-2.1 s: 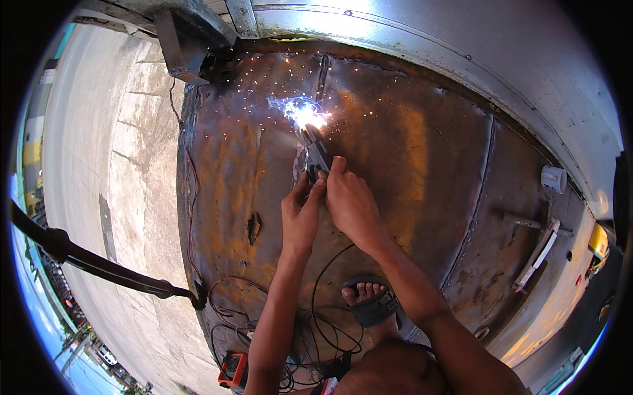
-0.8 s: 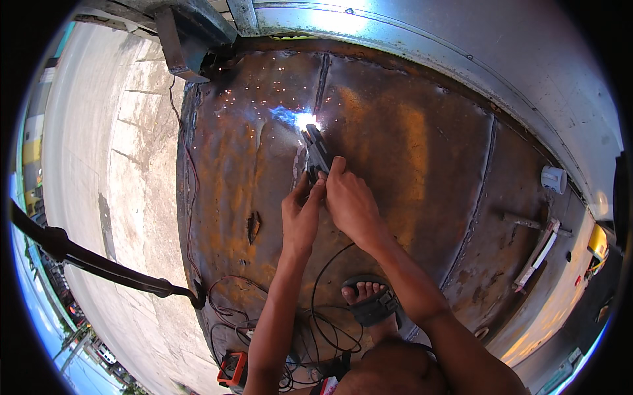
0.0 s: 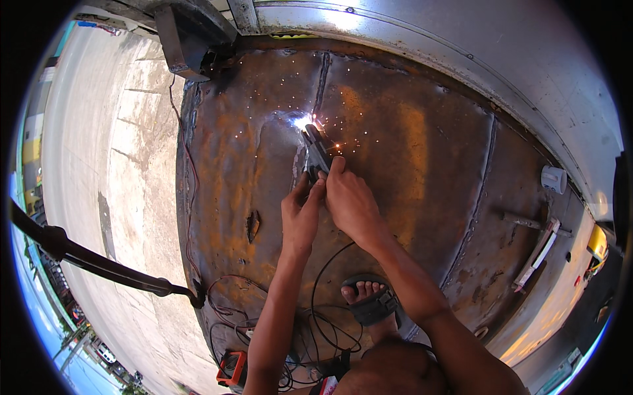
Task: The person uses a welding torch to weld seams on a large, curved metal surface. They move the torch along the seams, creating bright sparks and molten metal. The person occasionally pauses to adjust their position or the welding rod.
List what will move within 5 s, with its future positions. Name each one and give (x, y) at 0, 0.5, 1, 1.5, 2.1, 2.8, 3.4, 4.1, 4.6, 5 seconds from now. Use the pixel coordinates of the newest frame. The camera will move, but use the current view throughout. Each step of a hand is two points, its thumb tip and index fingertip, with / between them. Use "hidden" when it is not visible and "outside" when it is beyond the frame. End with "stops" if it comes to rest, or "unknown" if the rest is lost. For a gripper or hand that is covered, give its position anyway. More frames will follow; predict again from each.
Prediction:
black electrode holder: (318, 156) (317, 157) (298, 174) (287, 256) (372, 291) (302, 278) outside outside (449, 333) (444, 338)
left hand: (321, 182)/(311, 173) (320, 183)/(311, 176) (295, 205)/(296, 192) (289, 286)/(284, 270) (285, 375)/(287, 362) (286, 393)/(288, 384) outside/(349, 390) outside (466, 316)/(459, 322) (451, 334)/(443, 333)
right hand: (322, 179)/(337, 176) (325, 181)/(337, 177) (304, 198)/(321, 189) (286, 287)/(292, 258) (374, 307)/(365, 289) (294, 298)/(310, 287) outside (501, 385)/(507, 343) (513, 325)/(508, 322) (508, 285)/(507, 282)

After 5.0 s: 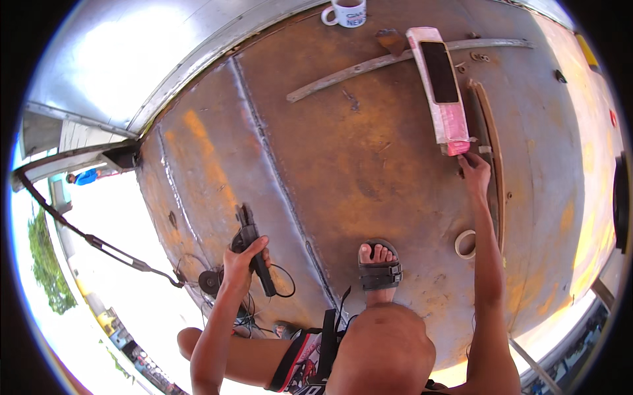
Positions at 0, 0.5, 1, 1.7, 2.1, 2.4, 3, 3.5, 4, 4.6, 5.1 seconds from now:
black electrode holder: (250, 242) (250, 265) (254, 274) (227, 257) (172, 279) (199, 272) (202, 264) (198, 269) (188, 272) (186, 264) (182, 267)
long thin welding rod: hidden hidden hidden (357, 211) (215, 153) (192, 128) (166, 168) (151, 196) (133, 210) (133, 219) (139, 210)
left hand: (262, 237)/(261, 240) (269, 270)/(265, 276) (274, 279)/(270, 286) (239, 265)/(224, 256) (183, 287)/(163, 275) (188, 279)/(186, 273) (209, 267)/(206, 261) (193, 261)/(199, 258) (183, 263)/(186, 261) (184, 261)/(191, 258) (185, 265)/(188, 267)
right hand: (460, 155)/(461, 154) (462, 136)/(469, 134) (455, 135)/(460, 131) (336, 272)/(336, 270) (272, 210)/(271, 201) (229, 186)/(232, 181) (136, 196)/(139, 193) (155, 208)/(161, 205) (155, 245)/(157, 241) (152, 242)/(158, 240) (159, 246)/(163, 242)

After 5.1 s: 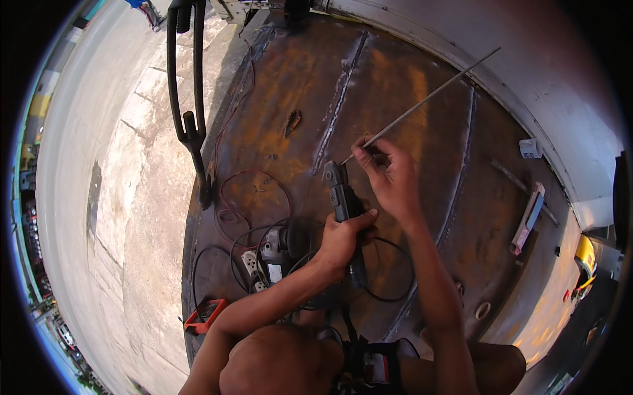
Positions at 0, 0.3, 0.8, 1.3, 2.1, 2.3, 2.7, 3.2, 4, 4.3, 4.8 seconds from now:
black electrode holder: (346, 205) (347, 205) (350, 206) (393, 176) (343, 157) (343, 158) (366, 156) (375, 165) (363, 125) (328, 150) (346, 178)
long thin welding rod: (423, 103) (401, 96) (390, 94) (399, 77) (350, 97) (349, 97) (353, 104) (358, 114) (327, 99) (311, 92) (342, 109)
looped black welding cable: (282, 257) (282, 257) (282, 257) (282, 257) (282, 257) (282, 257) (282, 257) (312, 278) (174, 227) (205, 247) (228, 241)
left hand: (375, 210)/(369, 214) (377, 211)/(370, 217) (380, 213)/(373, 216) (380, 168)/(375, 169) (329, 168)/(331, 164) (324, 167)/(326, 165) (280, 195)/(279, 193) (304, 321)/(313, 302) (144, 265)/(150, 277) (202, 298)/(201, 296) (242, 223)/(241, 209)
right hand: (356, 152)/(358, 152) (346, 156)/(348, 155) (346, 154)/(345, 150) (382, 195)/(392, 164) (341, 173)/(363, 147) (339, 173)/(360, 148) (359, 166)/(376, 140) (371, 178)/(383, 156) (363, 128)/(358, 118) (325, 165)/(326, 146) (339, 196)/(353, 174)

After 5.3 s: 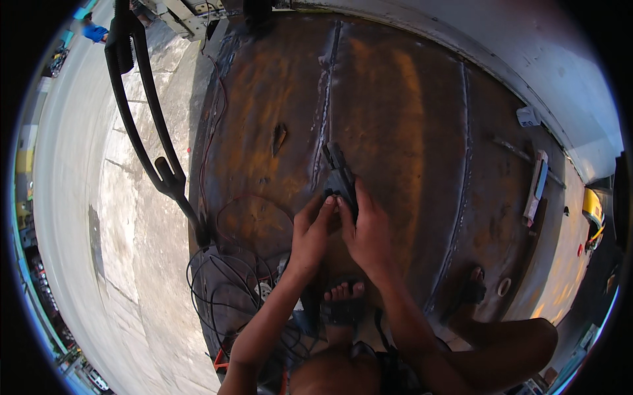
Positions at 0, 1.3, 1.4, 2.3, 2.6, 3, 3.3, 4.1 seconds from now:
black electrode holder: (340, 181) (333, 166) (333, 166) (333, 165) (369, 152) (340, 156) (336, 152) (334, 154)
long thin welding rod: (329, 109) (329, 101) (329, 101) (330, 99) (351, 79) (335, 90) stops
left hand: (331, 198)/(338, 197) (323, 187)/(331, 187) (323, 186)/(331, 186) (325, 187)/(330, 185) (328, 180)/(333, 172) (325, 179)/(331, 172) (325, 175)/(330, 170) (322, 178)/(326, 172)
right hand: (342, 202)/(355, 177) (335, 187)/(352, 165) (335, 186)/(352, 165) (335, 186)/(352, 164) (353, 175)/(359, 160) (339, 174)/(354, 158) stops

